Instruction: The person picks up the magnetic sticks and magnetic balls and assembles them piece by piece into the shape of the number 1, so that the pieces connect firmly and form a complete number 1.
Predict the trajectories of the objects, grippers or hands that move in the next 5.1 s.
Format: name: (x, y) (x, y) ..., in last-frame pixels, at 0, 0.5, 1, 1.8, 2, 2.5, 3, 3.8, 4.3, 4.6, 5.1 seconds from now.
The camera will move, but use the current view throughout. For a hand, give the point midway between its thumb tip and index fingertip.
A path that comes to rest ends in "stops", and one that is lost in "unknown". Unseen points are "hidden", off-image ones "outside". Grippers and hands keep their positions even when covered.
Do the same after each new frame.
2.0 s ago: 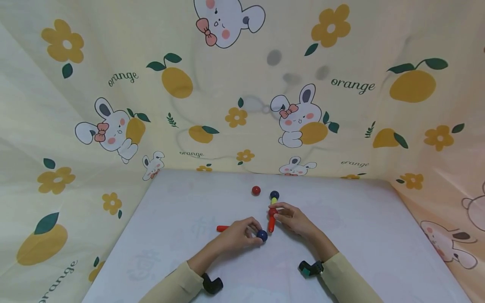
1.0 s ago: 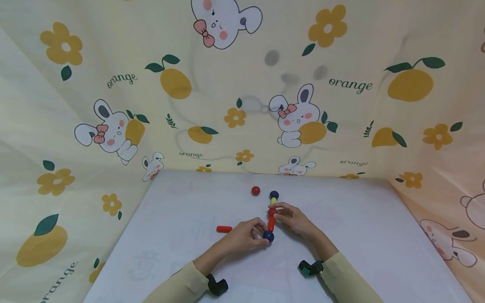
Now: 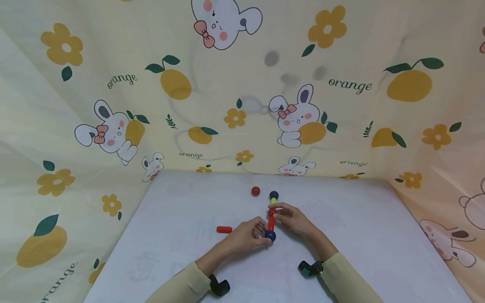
blue magnetic ball: (271, 236) (270, 235) (270, 234) (271, 231) (270, 229) (270, 227) (271, 224) (271, 221) (271, 218) stops
chain of magnetic balls and sticks: (273, 211) (273, 211) (272, 211) (273, 210) (273, 208) (274, 206) (275, 204) (275, 202) (275, 200) stops
left hand: (274, 236) (274, 235) (274, 235) (273, 232) (274, 229) (273, 226) (274, 225) (269, 221) (255, 220) (245, 221) (234, 227)
right hand: (275, 211) (275, 210) (275, 210) (282, 207) (282, 211) (281, 216) (279, 220) (276, 220) (275, 217) stops

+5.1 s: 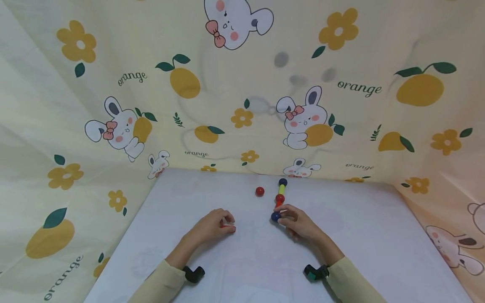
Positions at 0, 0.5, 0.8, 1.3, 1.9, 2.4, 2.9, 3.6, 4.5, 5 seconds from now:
red magnetic stick: (229, 229) (229, 228) (229, 228) (235, 226) (245, 225) (257, 228) (266, 230) (270, 230) stops
left hand: (238, 227) (234, 229) (234, 229) (239, 229) (250, 228) (262, 230) (272, 230) (275, 229) stops

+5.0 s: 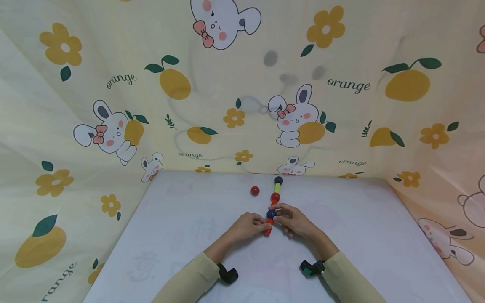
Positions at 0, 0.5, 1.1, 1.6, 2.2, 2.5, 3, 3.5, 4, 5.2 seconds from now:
red magnetic ball: (255, 191) (255, 191) (255, 191) (255, 191) (255, 191) (255, 190) (252, 192) (251, 194) (251, 201) (252, 224)
left hand: (274, 227) (269, 221) (261, 203) (259, 192) (260, 191) (260, 192) (257, 192) (256, 195) (256, 201) (257, 225)

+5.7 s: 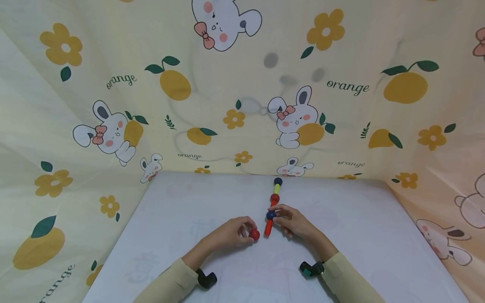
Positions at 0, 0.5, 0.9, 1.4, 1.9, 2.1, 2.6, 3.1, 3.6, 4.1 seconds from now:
red magnetic ball: (255, 235) (258, 238) (261, 240) (264, 240) (264, 240) (266, 241) (267, 240) (267, 240) (267, 242) (269, 244)
left hand: (260, 236) (263, 238) (266, 241) (268, 241) (269, 240) (270, 240) (271, 240) (271, 241) (272, 242) (273, 245)

